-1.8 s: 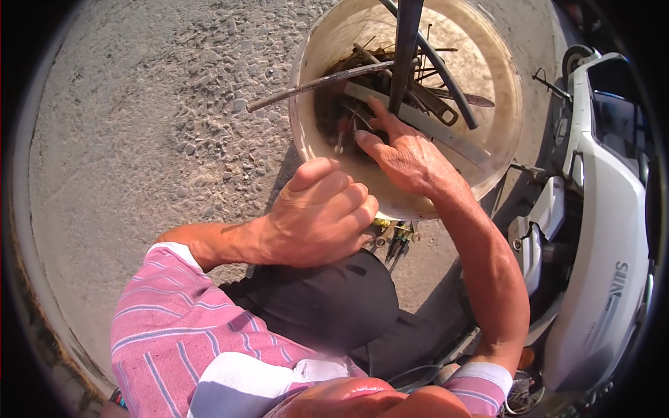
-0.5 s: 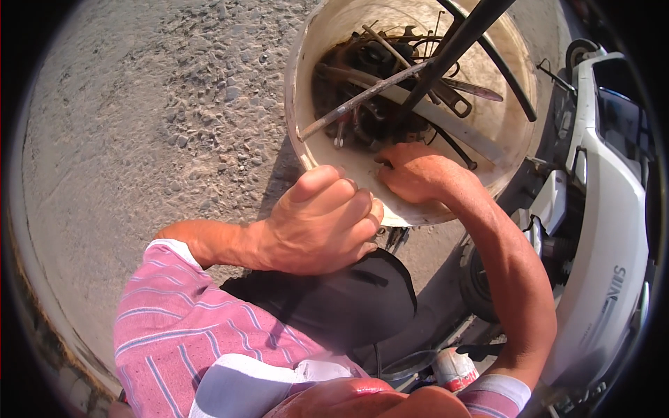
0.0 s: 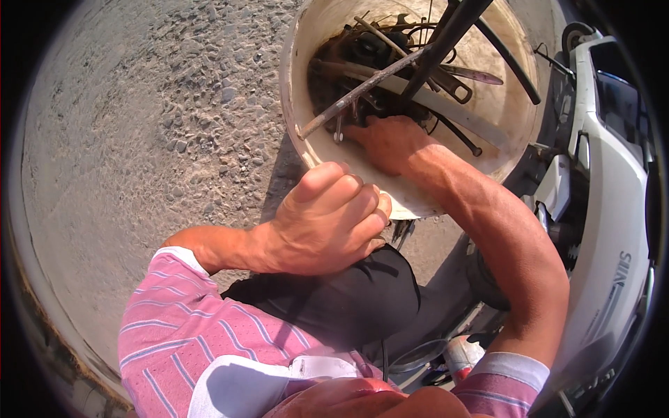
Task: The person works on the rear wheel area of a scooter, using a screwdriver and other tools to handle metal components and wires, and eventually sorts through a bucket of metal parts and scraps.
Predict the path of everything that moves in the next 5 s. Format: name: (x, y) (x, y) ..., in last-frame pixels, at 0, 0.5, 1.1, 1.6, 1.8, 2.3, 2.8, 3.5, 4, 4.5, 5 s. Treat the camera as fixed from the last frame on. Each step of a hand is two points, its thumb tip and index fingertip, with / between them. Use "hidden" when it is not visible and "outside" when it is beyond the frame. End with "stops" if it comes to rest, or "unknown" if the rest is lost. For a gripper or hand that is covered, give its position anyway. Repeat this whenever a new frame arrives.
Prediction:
white plastic tool bucket: (410, 99) (413, 102) (399, 97) (388, 105) (383, 101) (371, 104) (373, 107) (372, 112) (375, 110) (374, 113) (361, 112)
large adjustable wrench: (443, 80) (443, 80) (443, 80) (415, 81) (388, 82) (376, 164) (378, 167) (381, 188) (351, 172) stops
flat shiny tire lever: (470, 74) (470, 74) (470, 74) (470, 74) (470, 74) (470, 74) (470, 74) (470, 74) (470, 74) (388, 103) (527, 138)
whitish plastic strip: (439, 104) (439, 104) (395, 105) (379, 197) stops
left hand: (367, 239)/(384, 204) (367, 234)/(381, 203) (336, 242)/(353, 217) (327, 251)/(343, 228) (324, 250)/(341, 227) (318, 256)/(339, 237) (316, 254)/(335, 239) (313, 256)/(332, 241) (313, 256)/(333, 239) (309, 256)/(328, 241) (300, 255)/(317, 240)
right hand: (367, 145)/(349, 134) (368, 145)/(365, 137) (406, 158)/(409, 152) (418, 110)/(433, 115) (383, 116)/(403, 120) (390, 248)/(403, 229) (393, 261)/(403, 230) (395, 299)/(411, 236) (437, 167)/(438, 133) (406, 130)/(410, 139) (588, 261)/(579, 230)

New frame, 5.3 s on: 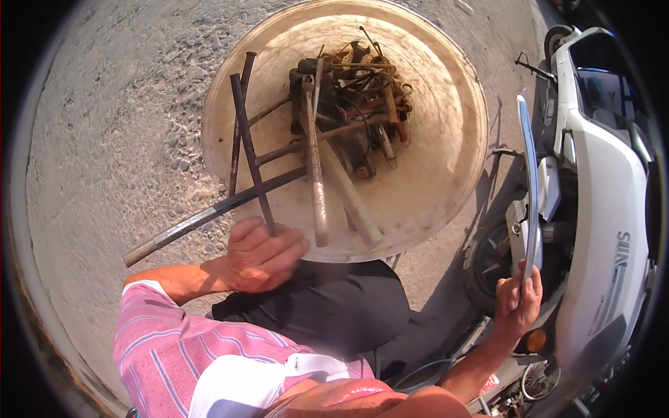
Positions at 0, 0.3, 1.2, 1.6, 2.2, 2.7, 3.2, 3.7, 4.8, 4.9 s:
white plastic tool bucket: (345, 130) (342, 132) (336, 117) (279, 80) (227, 119) (230, 118) (238, 119) (257, 113) (250, 122) (256, 120)
flat shiny tire lever: (531, 188) (448, 249) (424, 240) stops
black boxy part with orange label: hidden hidden hidden hidden (258, 78) (312, 74) (333, 72) (216, 104) hidden hidden
left hand: (287, 258)/(302, 243) (284, 258)/(297, 242) (282, 231)/(272, 211) (223, 201)/(218, 187) (212, 293)/(221, 264) (336, 60)/(328, 42) (329, 86)/(346, 60) (223, 123)/(261, 99) (349, 87)/(355, 72) (352, 87)/(359, 71)
right hand: (531, 280)/(522, 262) (452, 268)/(446, 265) (449, 240)/(454, 223) (237, 47)/outside (249, 27)/outside (281, 18)/outside (282, 27)/outside (306, 18)/outside (299, 17)/outside (312, 16)/outside

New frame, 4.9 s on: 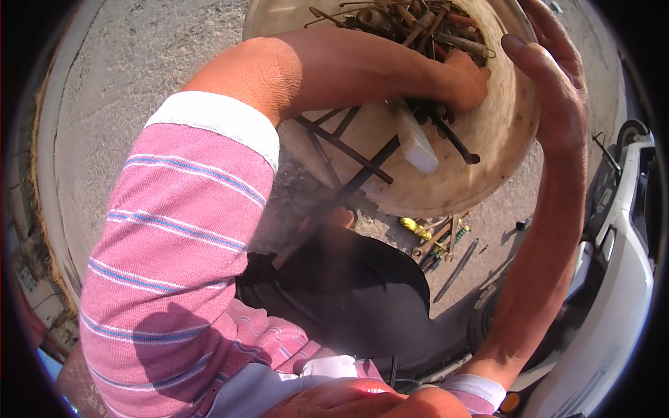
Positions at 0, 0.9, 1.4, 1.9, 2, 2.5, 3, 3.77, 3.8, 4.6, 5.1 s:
white plastic tool bucket: (395, 104) (406, 104) (412, 110) (403, 97) (399, 100) (377, 101) (407, 94) (443, 96) (441, 95) (423, 92) (412, 94)
whitish plastic strip: (413, 138) (413, 138) (413, 138) (413, 138) (413, 138) (413, 138) (413, 138) (358, 54) (356, 53) (314, 88) (310, 106)
left hand: (459, 101)/(469, 87) (468, 106)/(454, 99) (425, 99)/(427, 86) (367, 65)/(375, 55) (372, 57)/(378, 49) (438, 121)/(449, 117) (431, 114)/(432, 108) (389, 42)/(434, 52) (389, 43)/(435, 53) (381, 89)/(411, 93) (430, 110)/(429, 103)
right hand: (521, 47)/outside (533, 58)/outside (524, 41)/outside (516, 52)/outside (502, 45)/outside (476, 19)/outside (527, 65)/outside (577, 64)/(553, 4) (579, 67)/(553, 5) (540, 41)/outside (523, 57)/outside

